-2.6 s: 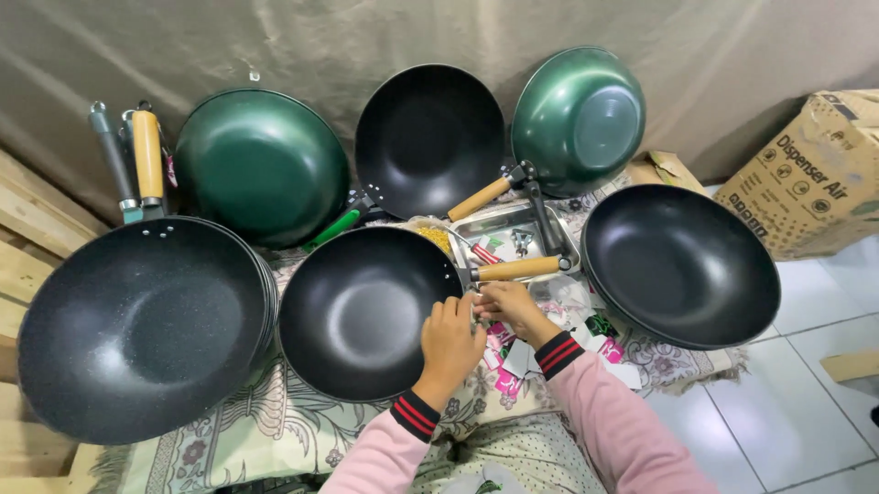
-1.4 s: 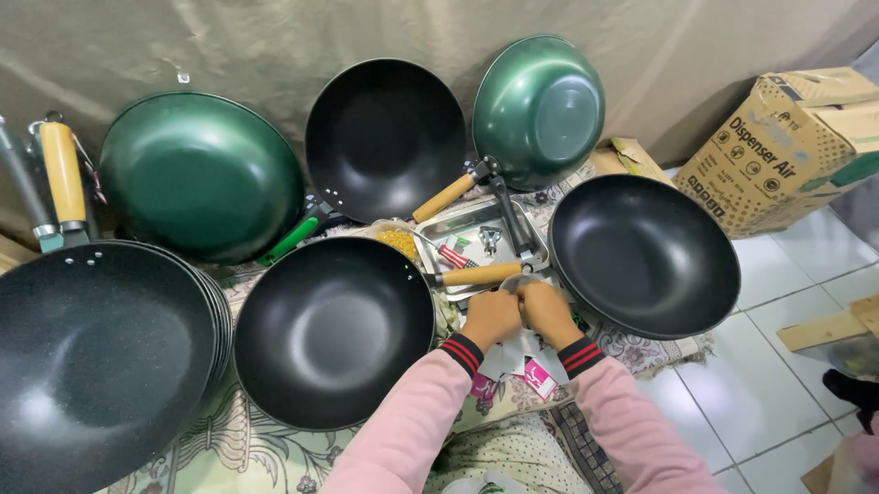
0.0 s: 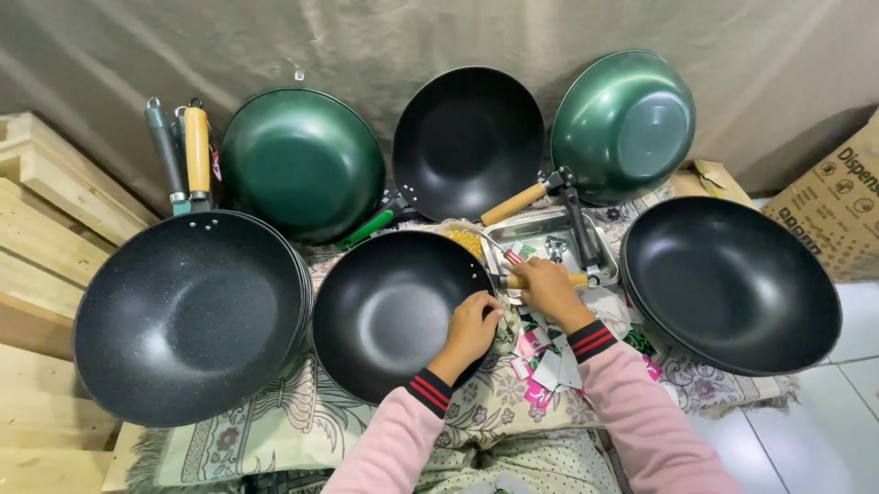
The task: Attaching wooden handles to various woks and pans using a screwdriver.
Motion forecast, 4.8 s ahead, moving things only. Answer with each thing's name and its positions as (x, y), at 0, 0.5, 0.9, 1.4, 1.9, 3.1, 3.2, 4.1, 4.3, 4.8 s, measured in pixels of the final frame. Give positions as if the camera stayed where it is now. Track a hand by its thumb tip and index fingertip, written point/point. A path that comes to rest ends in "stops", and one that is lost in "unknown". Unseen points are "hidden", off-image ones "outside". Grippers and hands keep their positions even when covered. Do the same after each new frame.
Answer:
left hand: (500, 312)/(500, 311) (503, 339)/(503, 333) (497, 365)/(497, 358) (472, 288)/(469, 289) (479, 284)/(479, 277) (475, 277)/(474, 272) (473, 278)/(475, 274) (474, 279)/(475, 277) (500, 294)/(480, 277) (497, 292)/(487, 262)
right hand: (526, 293)/(514, 273) (529, 276)/(519, 261) (532, 281)/(516, 264) (528, 286)/(504, 274) (513, 287)/(498, 275) (481, 268)/(488, 274) (481, 267)/(487, 272) (480, 266)/(487, 270) (480, 263)/(489, 270) (487, 249)/(500, 258)

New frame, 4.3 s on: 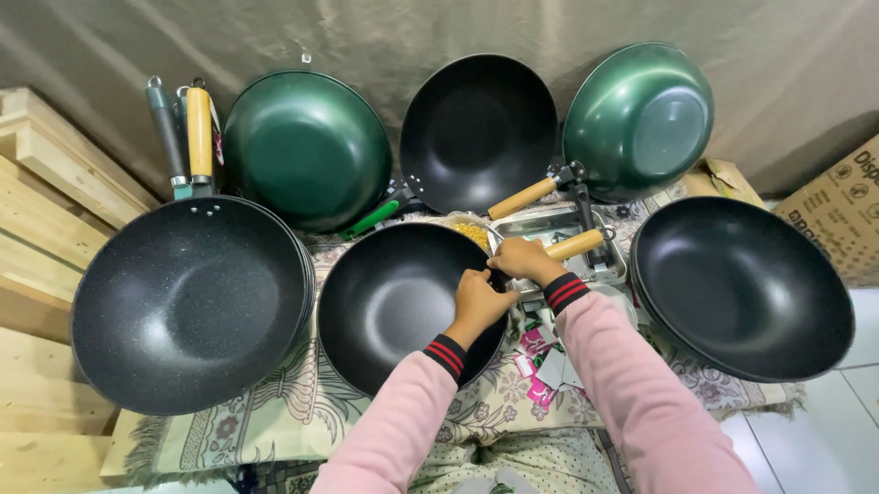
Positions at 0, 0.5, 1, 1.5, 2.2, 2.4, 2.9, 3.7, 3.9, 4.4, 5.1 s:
green and black wok with wooden handle: (412, 313) (414, 297) (426, 276) (396, 277) (398, 276) (400, 279) (400, 282) (412, 288) (412, 290) (407, 284) (406, 284)
left hand: (511, 294)/(490, 275) (508, 293)/(498, 260) (447, 259)/(444, 218) (376, 257)/(370, 209) (379, 257)/(374, 212) (378, 260)/(372, 215) (381, 266)/(376, 217) (396, 273)/(395, 226) (399, 274)/(399, 224) (392, 266)/(391, 220) (393, 267)/(394, 221)
right hand: (490, 259)/(498, 266) (498, 246)/(511, 255) (527, 223)/(510, 212) (599, 281)/(593, 279) (585, 314)/(585, 310) (584, 314)/(584, 309) (591, 313)/(595, 308) (428, 224)/(424, 214) (414, 218)/(411, 209) (409, 210)/(401, 205) (409, 208)/(401, 204)

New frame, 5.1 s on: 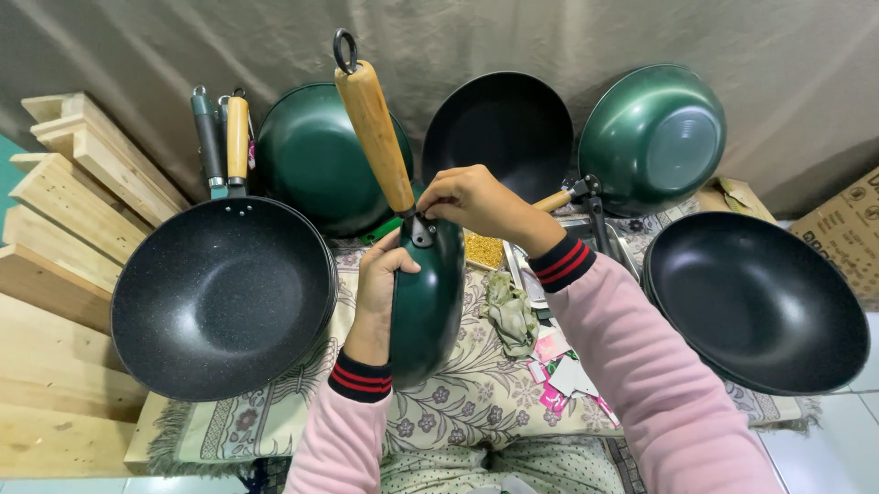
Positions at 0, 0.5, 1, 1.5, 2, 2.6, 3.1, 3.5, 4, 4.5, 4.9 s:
right hand: (430, 213)/(423, 209) (428, 215)/(420, 211) (425, 214)/(421, 209) (419, 215)/(423, 210) (424, 216)/(424, 207) (425, 212)/(420, 210) (420, 214)/(418, 207) (435, 216)/(433, 212) (449, 209)/(428, 208) (425, 213)/(418, 208) (421, 211)/(422, 206)

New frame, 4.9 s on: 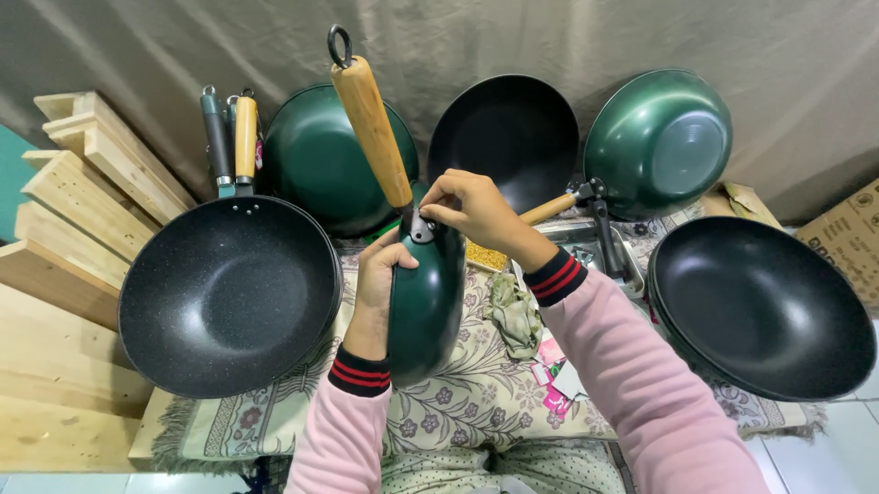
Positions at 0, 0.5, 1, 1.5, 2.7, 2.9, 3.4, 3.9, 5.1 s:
left hand: (408, 262)/(412, 223) (406, 257)/(411, 222) (412, 256)/(417, 224) (402, 247)/(407, 212) (403, 248)/(410, 215) (407, 250)/(412, 216) (406, 243)/(412, 213) stops

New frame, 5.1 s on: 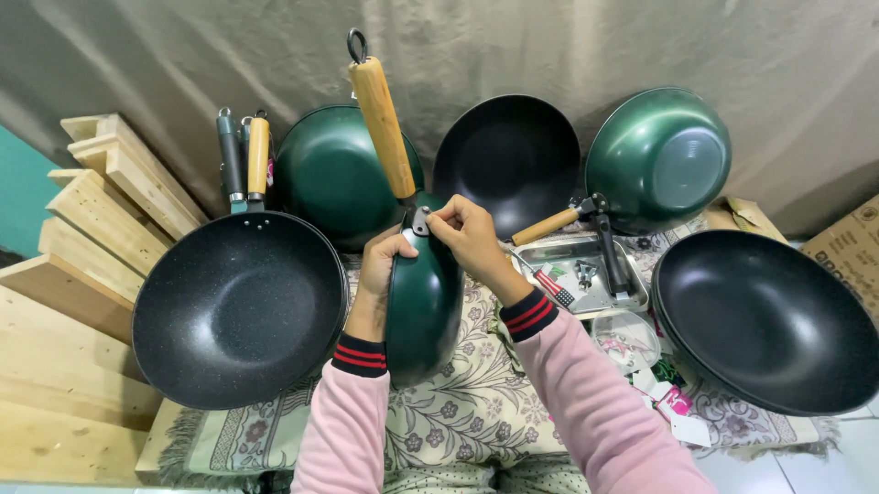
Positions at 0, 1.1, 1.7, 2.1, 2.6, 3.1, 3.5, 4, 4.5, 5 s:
green and black wok with wooden handle: (423, 285) (428, 286) (438, 297) (451, 308) (453, 301) (458, 300) (463, 304) (463, 303) (458, 313) (451, 325)
left hand: (412, 253)/(417, 227) (417, 254)/(423, 227) (430, 265)/(437, 234) (449, 279)/(458, 245) (477, 296)/(480, 252) (493, 298)/(489, 256) (519, 304)/(510, 261) (547, 279)/(523, 258) (549, 295)/(525, 273) (544, 308)/(513, 282)
right hand: (430, 219)/(432, 220) (436, 218)/(438, 221) (464, 222)/(461, 214) (467, 236)/(467, 227) (486, 243)/(492, 249) (499, 250)/(499, 247) (521, 261)/(518, 258) (547, 272)/(543, 261) (544, 280)/(543, 276) (558, 291)/(555, 289)

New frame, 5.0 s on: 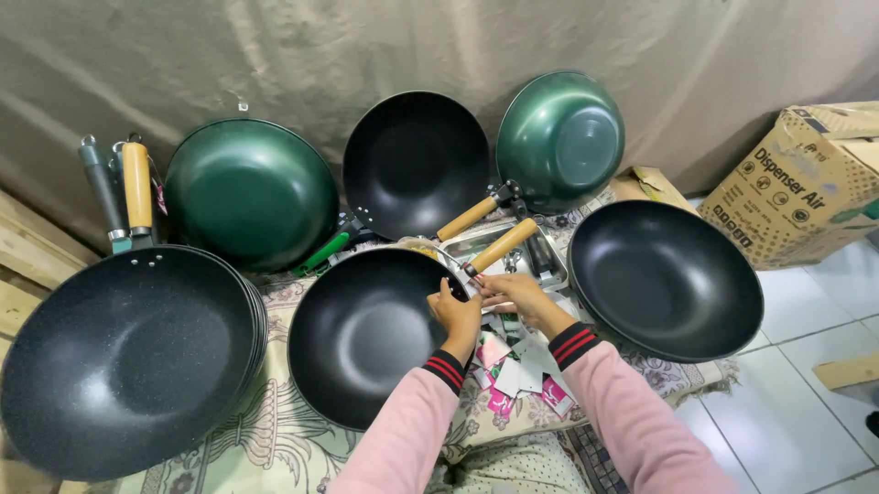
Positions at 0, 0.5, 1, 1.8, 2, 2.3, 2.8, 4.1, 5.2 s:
left hand: (476, 300)/(443, 279) (530, 321)/(530, 313) (535, 326)/(528, 323) (456, 280)/(459, 279) (449, 280)/(451, 283) (445, 282)/(446, 285) (450, 289)/(449, 293) (455, 301)/(453, 300) (538, 327)/(532, 333)
right hand: (485, 282)/(483, 280) (533, 318)/(529, 315) (533, 318)/(529, 320) (462, 282)/(466, 278) (453, 285)/(454, 278) (446, 289)/(443, 282) (451, 294)/(452, 287) (467, 296)/(468, 295) (535, 315)/(538, 320)

